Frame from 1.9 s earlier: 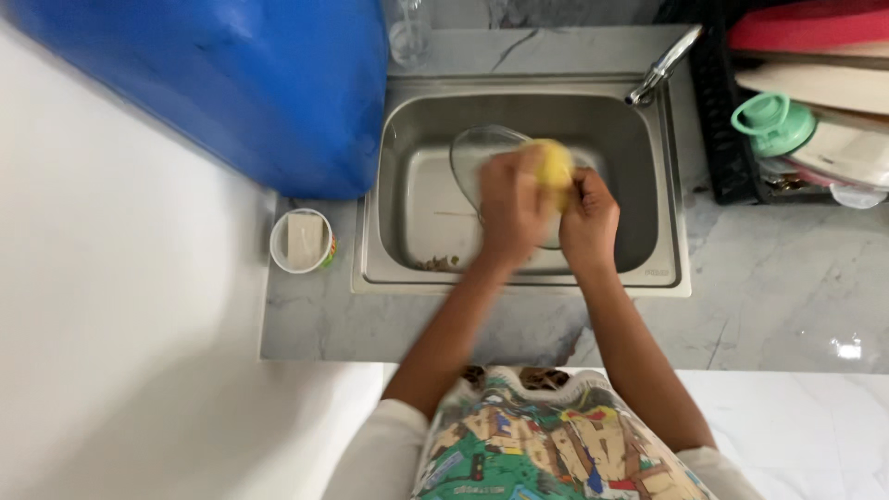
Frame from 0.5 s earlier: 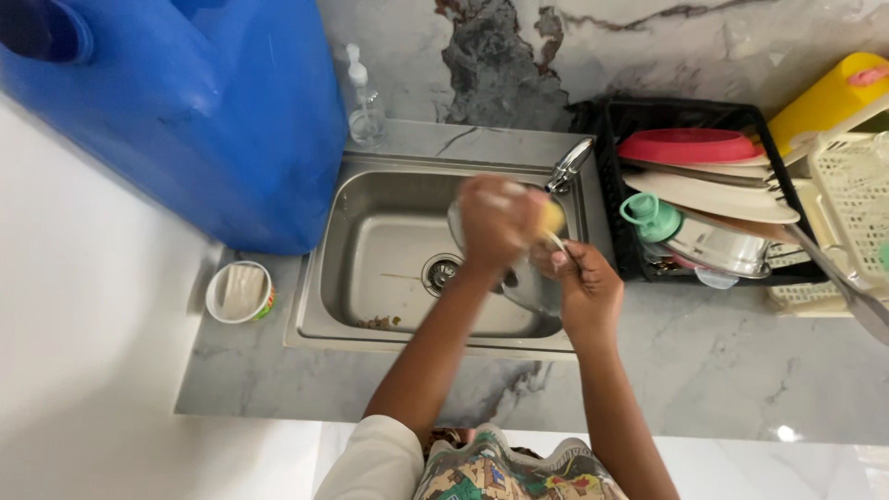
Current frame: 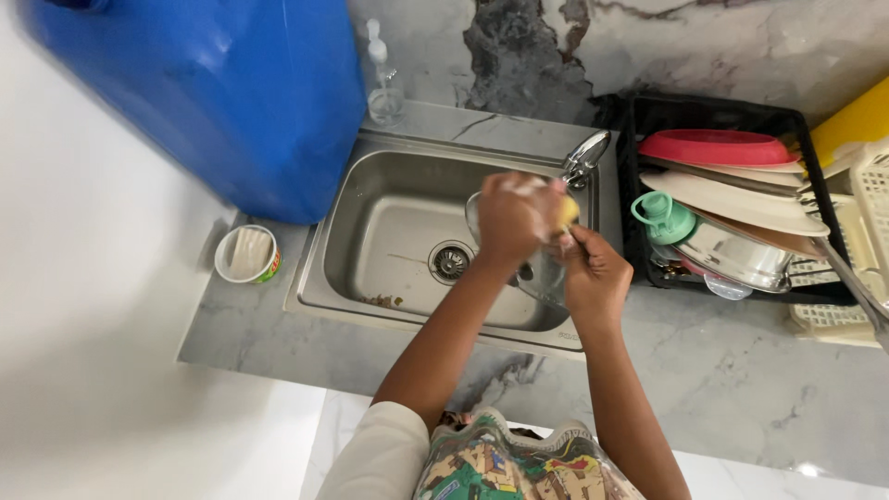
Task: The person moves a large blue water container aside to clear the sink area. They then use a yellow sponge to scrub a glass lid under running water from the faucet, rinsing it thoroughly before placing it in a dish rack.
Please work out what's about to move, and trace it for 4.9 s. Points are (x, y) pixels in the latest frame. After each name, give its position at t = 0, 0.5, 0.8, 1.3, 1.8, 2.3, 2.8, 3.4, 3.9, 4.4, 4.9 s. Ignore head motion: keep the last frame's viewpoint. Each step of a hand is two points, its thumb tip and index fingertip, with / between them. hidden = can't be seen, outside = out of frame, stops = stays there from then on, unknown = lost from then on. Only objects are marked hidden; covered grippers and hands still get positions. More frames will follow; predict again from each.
glass pot lid: (525, 253) (521, 251) (507, 255) (490, 255) (492, 239) (493, 232) (520, 221) (506, 232) (527, 217) (533, 220) (498, 230)
yellow sponge: (563, 211) (540, 187) (483, 176) (520, 191) (566, 208) (533, 157) (488, 222) (529, 169) (493, 247) (485, 217) (515, 156)
left hand: (559, 200)/(545, 211) (522, 167)/(522, 190) (486, 182)/(481, 172) (513, 192)/(502, 186) (560, 207)/(543, 205) (516, 136)/(512, 175) (492, 232)/(487, 194) (532, 181)/(526, 153) (485, 258)/(482, 230) (484, 225)/(471, 193) (512, 146)/(494, 165)
right hand: (572, 243)/(570, 237) (558, 244)/(556, 246) (568, 246)/(561, 242) (540, 237)/(537, 233) (537, 238)/(535, 249) (550, 233)/(545, 250) (602, 240)/(575, 237) (580, 238)/(556, 238) (585, 265)/(566, 259) (597, 257)/(578, 250) (549, 272)/(513, 260)

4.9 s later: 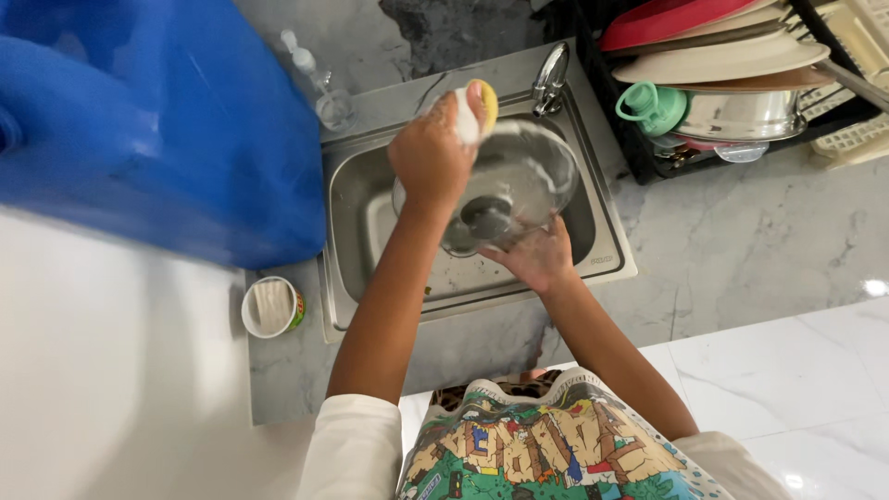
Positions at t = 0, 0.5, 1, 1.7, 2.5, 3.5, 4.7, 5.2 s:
glass pot lid: (490, 189) (473, 218) (496, 196) (490, 181) (532, 184) (509, 179) (515, 190) (511, 197)
yellow sponge: (478, 110) (434, 201) (449, 199) (541, 192) (450, 88) (509, 209) (488, 184) (484, 194)
left hand: (471, 101)/(461, 127) (439, 205)/(443, 176) (437, 222)/(445, 165) (518, 204)/(521, 159) (450, 81)/(459, 80) (520, 229)/(484, 191) (498, 203)/(473, 178) (505, 231)/(466, 199)
right hand: (556, 208)/(516, 210) (529, 269)/(545, 194) (543, 265)/(568, 173) (533, 253)/(559, 173) (540, 198)/(493, 215) (583, 171)/(554, 185) (565, 181)/(553, 208) (579, 181)/(553, 200)

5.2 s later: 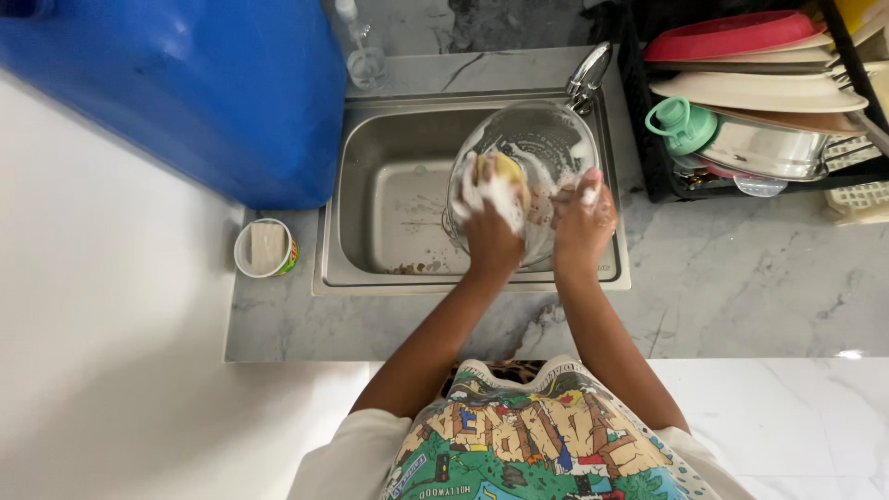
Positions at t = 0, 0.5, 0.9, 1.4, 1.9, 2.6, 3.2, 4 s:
glass pot lid: (526, 183) (518, 195) (509, 184) (529, 174) (530, 182) (528, 160) (534, 196) (533, 174)
yellow sponge: (500, 176) (540, 110) (484, 134) (543, 137) (559, 137) (583, 136) (565, 160) (587, 165)
left hand: (513, 218)/(481, 177) (560, 132)/(541, 77) (506, 136)/(486, 139) (548, 137)/(546, 145) (561, 141)/(559, 148) (589, 145)/(574, 142) (562, 164)/(561, 160) (586, 175)/(585, 165)
right hand: (597, 180)/(567, 195) (569, 173)/(563, 196) (542, 152)/(548, 154) (568, 119)/(562, 104) (547, 110)/(570, 79) (562, 180)/(566, 169) (569, 184)/(572, 178) (566, 181)/(572, 182)

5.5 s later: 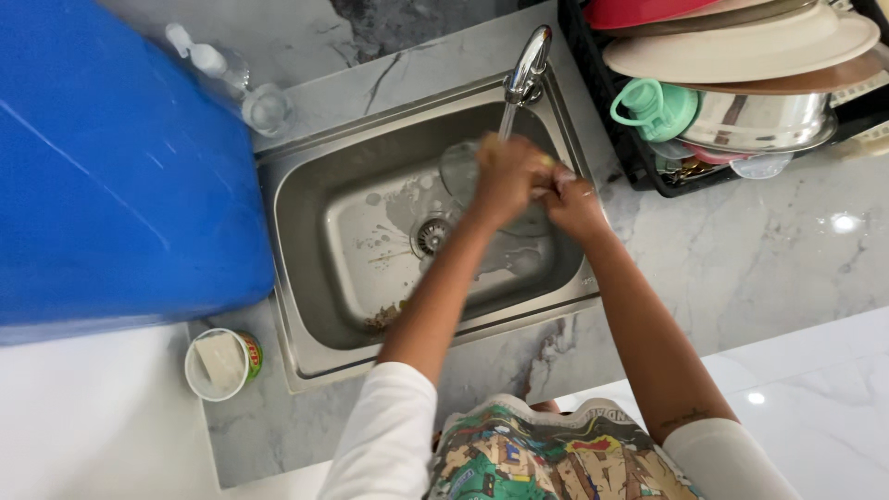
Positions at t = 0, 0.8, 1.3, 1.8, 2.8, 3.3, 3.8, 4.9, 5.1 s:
glass pot lid: (497, 187) (496, 186) (494, 190) (510, 202) (517, 192) (514, 192) (508, 200) (510, 191) (503, 190)
yellow sponge: (520, 157) (511, 148) (442, 170) (466, 182) (521, 167) (547, 156) (518, 162) (416, 273) (416, 273)
left hand: (540, 163)/(540, 160) (524, 164)/(527, 145) (425, 144)/(432, 141) (473, 177)/(463, 175) (492, 136)/(489, 117) (555, 150)/(544, 148) (502, 180)/(504, 160) (511, 114)/(526, 138) (501, 124)/(507, 127)
right hand: (532, 193)/(537, 185) (531, 195)/(540, 183) (528, 201)/(538, 185) (534, 194)/(540, 182) (535, 181)/(538, 174) (535, 184)/(540, 172) (525, 196)/(528, 185) (564, 189)/(562, 187) (565, 193)/(561, 184)

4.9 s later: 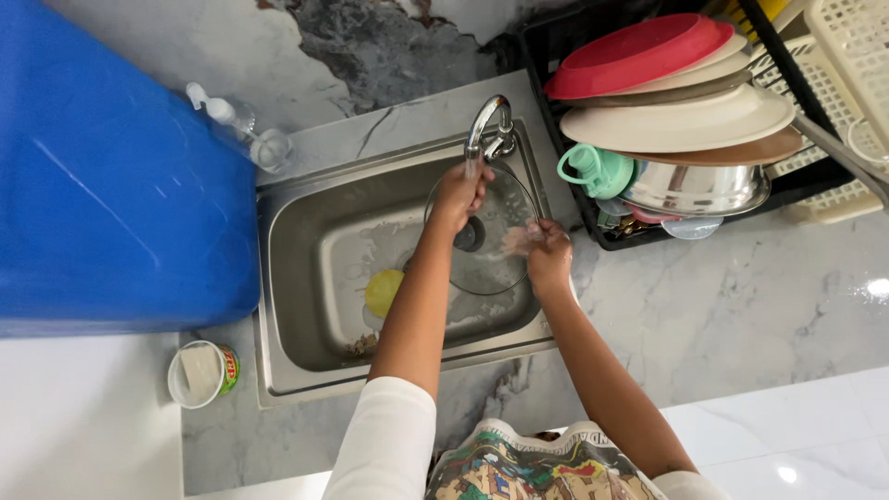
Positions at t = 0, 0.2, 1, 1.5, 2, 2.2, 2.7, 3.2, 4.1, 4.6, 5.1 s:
glass pot lid: (483, 226) (477, 226) (425, 213) (430, 253) (463, 239) (471, 228) (465, 235) (465, 235) (459, 244) (466, 234) (433, 218)
left hand: (483, 158)/(496, 180) (472, 167)/(477, 169) (383, 246)/(384, 243) (404, 310)/(411, 303) (462, 265)/(445, 229) (518, 246)/(493, 202) (525, 257)/(514, 212) (524, 243)/(512, 198) (452, 240)/(446, 200) (435, 247)/(400, 213) (385, 242)/(385, 236)
right hand: (532, 228)/(533, 227) (534, 232)/(531, 224) (495, 183)/(471, 204) (464, 212)/(451, 210) (504, 290)/(508, 233) (509, 285)/(517, 224) (504, 288)/(508, 231) (505, 288)/(509, 228) (503, 295)/(502, 231) (505, 289)/(509, 228) (474, 231)/(468, 236)

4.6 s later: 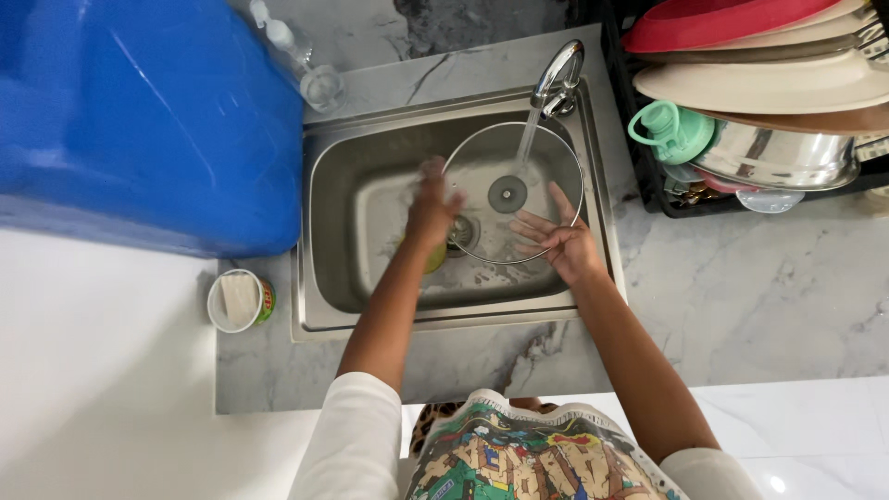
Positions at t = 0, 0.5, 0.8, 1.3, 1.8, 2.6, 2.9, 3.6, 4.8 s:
glass pot lid: (510, 193) (480, 172) (470, 191) (485, 210) (476, 209) (500, 215) (518, 205) (528, 187) (475, 220)
left hand: (476, 203)/(444, 166) (430, 191)/(430, 185) (421, 208)/(420, 202) (442, 239)/(438, 240) (435, 222)/(441, 213) (454, 226)/(446, 233) (476, 226)/(470, 217) (523, 173)/(509, 183) (481, 225)/(466, 216)
right hand: (544, 252)/(555, 192) (519, 190)/(512, 195) (522, 184)/(518, 187) (518, 197)/(525, 203) (491, 258)/(487, 228) (553, 197)/(539, 208) (556, 198)/(548, 205) (572, 194)/(564, 198) (508, 168)/(516, 182)

